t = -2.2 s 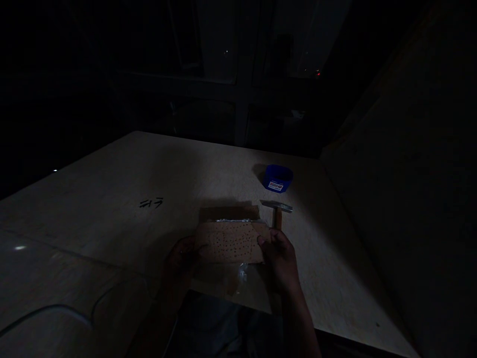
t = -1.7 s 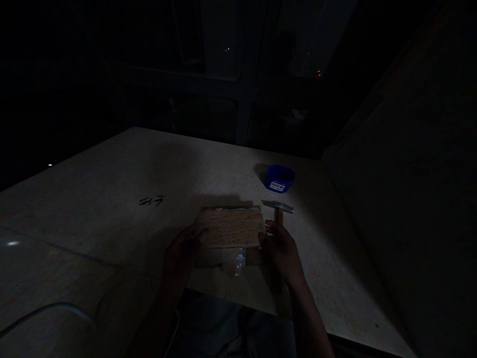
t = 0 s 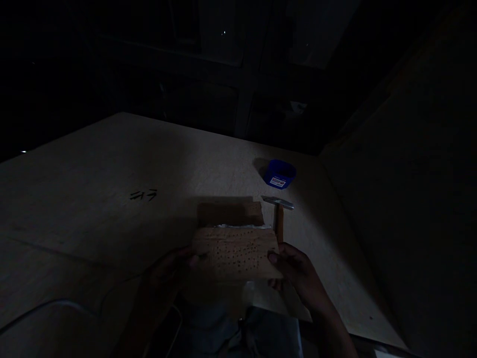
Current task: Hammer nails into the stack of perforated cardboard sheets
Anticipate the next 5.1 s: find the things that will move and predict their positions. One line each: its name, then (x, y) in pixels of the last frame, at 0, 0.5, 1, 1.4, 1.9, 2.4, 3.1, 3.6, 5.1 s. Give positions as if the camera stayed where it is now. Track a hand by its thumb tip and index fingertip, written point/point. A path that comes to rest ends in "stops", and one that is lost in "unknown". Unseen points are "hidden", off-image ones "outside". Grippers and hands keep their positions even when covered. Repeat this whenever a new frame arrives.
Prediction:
small perforated cardboard piece with tape: (236, 253) (285, 245) (302, 247) (298, 245) (262, 238) (263, 202) (270, 190) (252, 208) hidden
large perforated cardboard sheet: (230, 214) (228, 228) (230, 228) (217, 210) (182, 213) (152, 212) (120, 218) (141, 220) (231, 247)
left hand: (194, 257)/(193, 255) (206, 236)/(197, 226) (205, 233)/(199, 241) (195, 233)/(191, 231) (198, 246)/(198, 246) (167, 249)/(159, 233) (155, 245)/(162, 236) (138, 253)/(155, 245) unknown
right hand: (271, 254)/(269, 258) (316, 261)/(310, 261) (320, 283)/(322, 271) (317, 280)/(321, 272) (290, 255)/(284, 256) (289, 219)/(285, 217) (292, 210)/(290, 210) (279, 213)/(281, 208) (255, 215)/(253, 221)

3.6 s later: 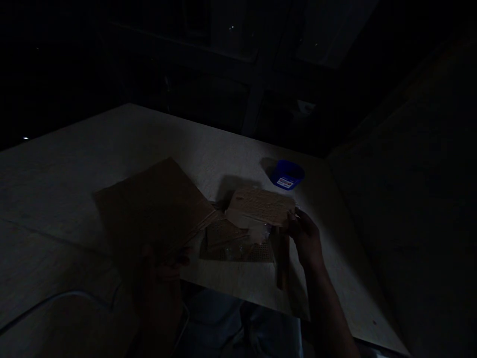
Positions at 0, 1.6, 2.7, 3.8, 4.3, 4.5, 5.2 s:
large perforated cardboard sheet: (153, 214) (239, 246) (236, 233) (235, 239) (226, 240) stops
right hand: (290, 214)/(289, 209) (266, 215)/(262, 220) (249, 233)/(252, 214) (252, 235)/(262, 213) (245, 234)/(246, 220) (247, 235)/(247, 221) (259, 243)/(253, 227)

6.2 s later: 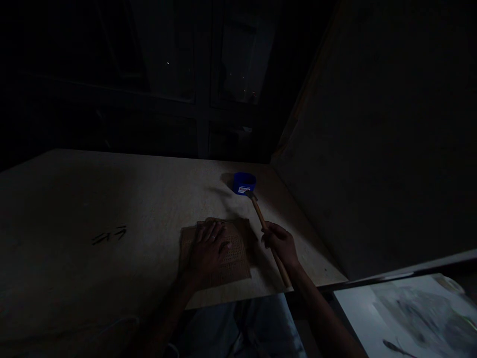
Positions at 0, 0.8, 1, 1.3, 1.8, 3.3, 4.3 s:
hammer with wooden handle: (267, 234) (256, 239) (260, 238) (260, 238) (262, 240) (261, 243) (265, 242)
small dark nail: hidden hidden hidden hidden (136, 226) (239, 219) (235, 219)
left hand: (229, 245)/(228, 229) (180, 225)/(180, 216) (125, 231)/(124, 227) (120, 239)/(120, 241) (141, 226)/(142, 229) (236, 220)/(240, 218) (236, 224)/(235, 210)
right hand: (264, 231)/(262, 225) (246, 224)/(241, 223) (252, 226)/(246, 224) (253, 228)/(249, 226) (255, 227)/(250, 225) (249, 235)/(252, 230) (254, 229)/(249, 234)

